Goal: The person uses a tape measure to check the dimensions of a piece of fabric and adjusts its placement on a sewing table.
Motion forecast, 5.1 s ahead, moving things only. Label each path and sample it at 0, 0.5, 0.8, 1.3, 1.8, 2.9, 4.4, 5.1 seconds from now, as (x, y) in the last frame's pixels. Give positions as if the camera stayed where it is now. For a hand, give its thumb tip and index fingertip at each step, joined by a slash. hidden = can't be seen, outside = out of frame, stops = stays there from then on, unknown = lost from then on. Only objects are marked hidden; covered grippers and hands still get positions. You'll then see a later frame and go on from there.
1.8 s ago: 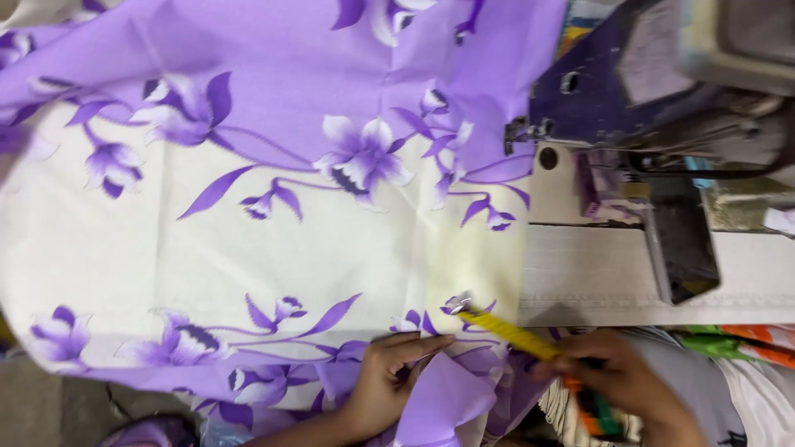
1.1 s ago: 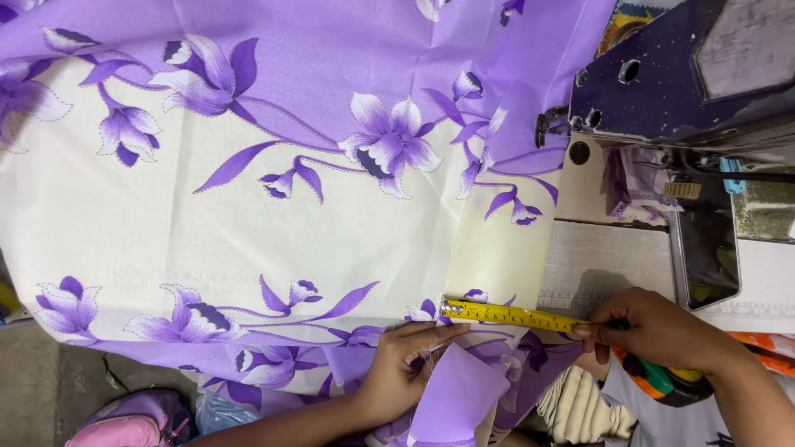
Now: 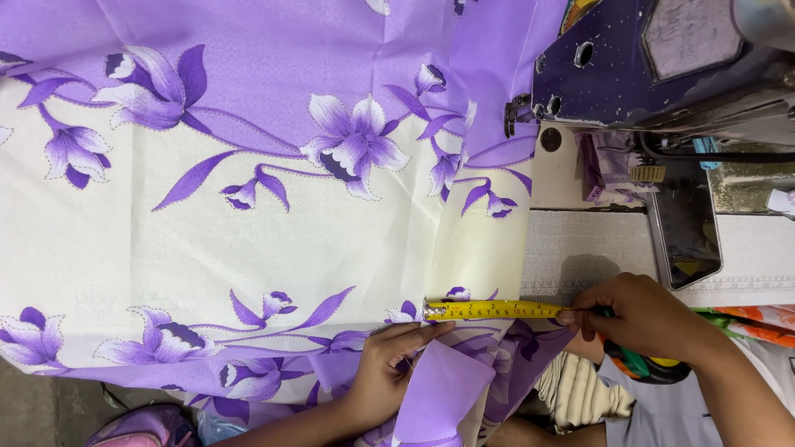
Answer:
purple and cream floral fabric: (267, 211) (265, 214) (267, 197) (300, 170) (319, 136) (317, 144) (316, 176) (309, 173)
tape measure with yellow blade: (629, 358) (624, 361) (504, 362) (503, 365) (516, 370) (737, 347) (689, 371) (698, 379)
left hand: (440, 350)/(451, 324) (442, 354)/(449, 342) (437, 353)/(449, 327) (356, 359)/(374, 338) (518, 325)/(527, 321) (503, 323)/(500, 315) (499, 315)/(492, 314) (502, 328)/(485, 312)
right hand: (567, 319)/(566, 329) (587, 324)/(562, 322) (534, 349)/(517, 358) (530, 350)/(515, 355) (542, 357)/(558, 376) (696, 299)/(692, 315) (621, 327)/(622, 330) (638, 349)/(643, 360)

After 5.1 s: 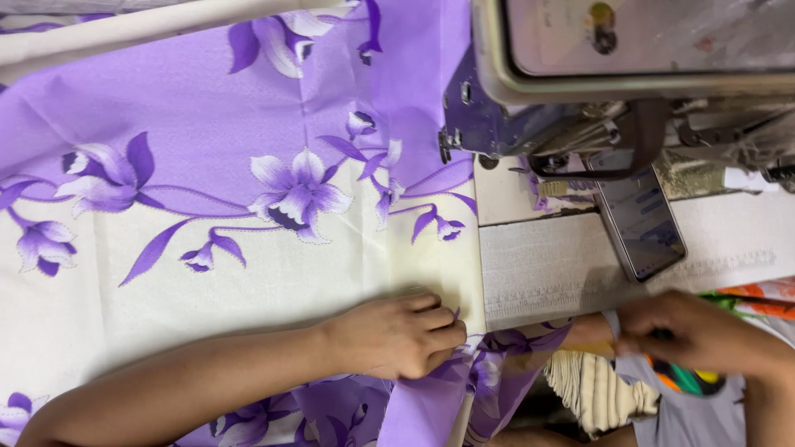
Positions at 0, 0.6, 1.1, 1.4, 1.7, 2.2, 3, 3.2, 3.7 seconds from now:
purple and cream floral fabric: (255, 230) (243, 239) (217, 222) (213, 218) (214, 223) (212, 188) (228, 150) (225, 132) (303, 168)
tape measure with yellow blade: (677, 372) (444, 376) (442, 367) (440, 361) (441, 342) (442, 302) (449, 253) (445, 244) (442, 219)
left hand: (460, 350)/(444, 336) (428, 330)/(457, 335) (397, 148)/(423, 125) (448, 126)/(428, 109) (442, 99)/(432, 112) (436, 45)/(426, 59) outside outside outside
right hand: (615, 349)/(623, 360) (486, 364)/(464, 339) (479, 363)/(461, 340) (485, 361)/(462, 337) (483, 349)/(463, 320) (490, 314)/(465, 284) (498, 269)/(467, 231) (488, 260)/(465, 223) (479, 237)/(461, 198)

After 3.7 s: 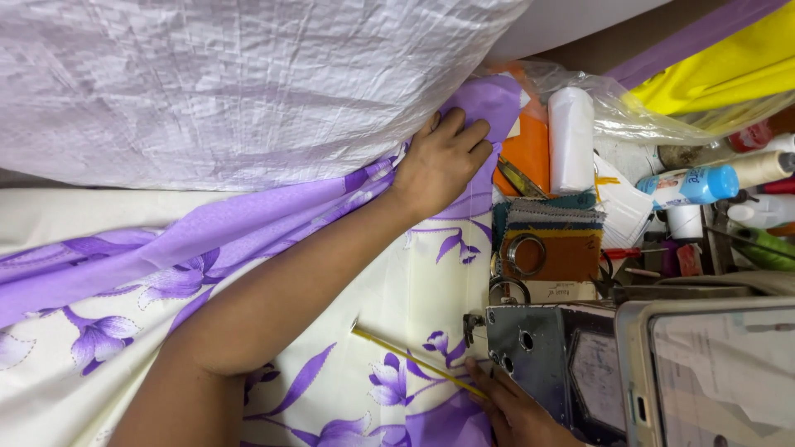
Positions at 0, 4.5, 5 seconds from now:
purple and cream floral fabric: (323, 323) (313, 371) (286, 393)
left hand: (466, 136)/(470, 154) (224, 377)/(194, 291) (217, 337)/(203, 270)

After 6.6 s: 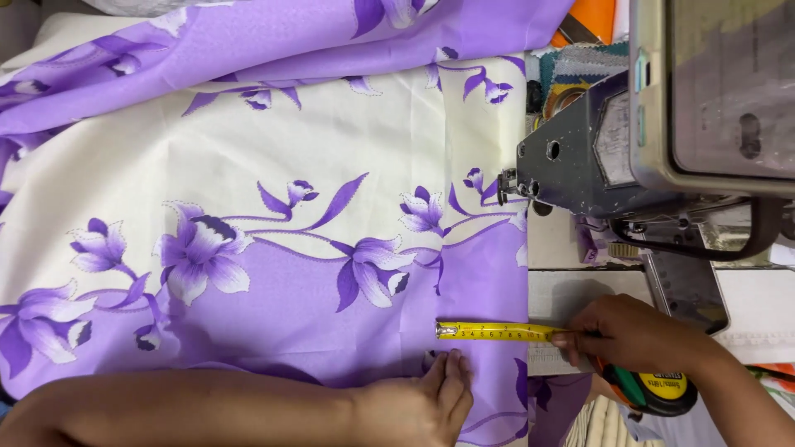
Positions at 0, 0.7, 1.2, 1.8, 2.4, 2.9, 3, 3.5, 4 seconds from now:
purple and cream floral fabric: (280, 236) (296, 222) (300, 221) (309, 213) (309, 211) (320, 210) (324, 206) (320, 206) (312, 208)
tape measure with yellow blade: (646, 387) (645, 388) (640, 391) (723, 391) (725, 387) (717, 388) (719, 387) (595, 414) (487, 387)
left hand: (451, 395)/(466, 372) (456, 399)/(473, 379) (453, 399)/(467, 384) (466, 352)/(477, 353) (464, 348)/(501, 325) (470, 352)/(502, 326) (474, 351)/(504, 326) (479, 347)/(510, 326) (468, 342)/(515, 321)
right hand: (554, 342)/(579, 369) (552, 339)/(583, 363) (549, 340)/(579, 360) (618, 341)/(650, 367) (620, 330)/(660, 360) (622, 330)/(629, 341) (622, 329)/(625, 334) (616, 414)/(596, 369) (523, 387)/(505, 338)

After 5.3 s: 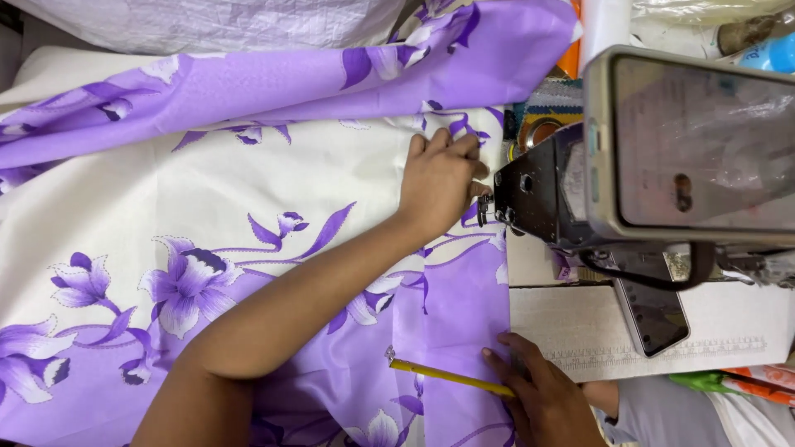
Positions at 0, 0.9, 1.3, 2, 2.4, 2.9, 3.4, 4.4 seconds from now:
purple and cream floral fabric: (273, 242) (289, 195) (321, 255) (326, 229) (313, 215) (315, 212) (340, 193) (330, 200)
tape measure with yellow blade: (478, 384) (477, 316) (475, 285) (468, 261) (485, 276) (463, 351) (444, 417) (712, 365)
left hand: (486, 189)/(479, 182) (489, 128)/(479, 133) (486, 81)/(481, 103) (488, 34)/(482, 68) (453, 73)/(491, 50) (259, 315)/(213, 239) (288, 253)/(335, 214) (449, 354)/(442, 361)
right hand: (503, 388)/(485, 353) (502, 333)/(486, 300) (496, 302)/(484, 273) (493, 282)/(486, 246) (510, 295)/(492, 280) unknown

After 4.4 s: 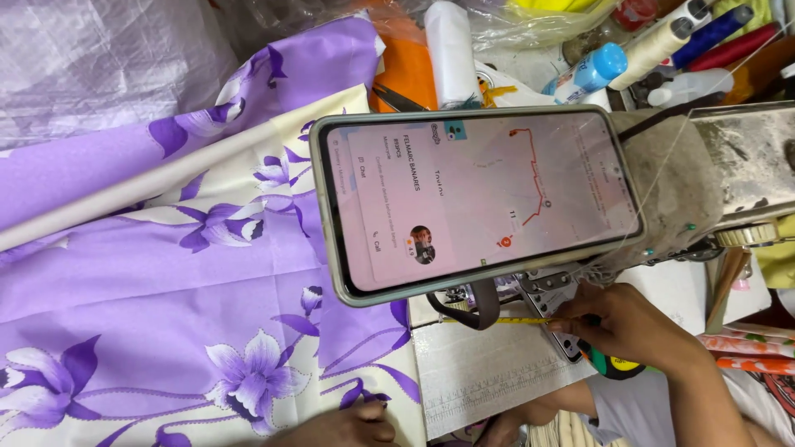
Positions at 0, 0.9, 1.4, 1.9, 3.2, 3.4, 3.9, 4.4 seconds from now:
purple and cream floral fabric: (211, 273) (210, 279) (212, 280) (211, 281) (209, 283) (211, 282) (209, 285) (198, 293)
tape measure with yellow blade: (611, 360) (614, 355) (617, 357) (614, 355) (608, 381) (612, 388) (609, 397) hidden
left hand: (370, 408)/(362, 417) (369, 401)/(360, 414) (365, 402)/(360, 412) (361, 397)/(361, 414) (362, 395)/(361, 412) (360, 392)/(361, 410) (361, 396)/(364, 413) outside
right hand: (556, 328)/(548, 325) (554, 317)/(554, 316) (555, 319)/(551, 319) (552, 316)/(550, 312) (549, 348)/(553, 358) (554, 355)/(548, 364) (550, 370)/(546, 377) outside/(666, 441)

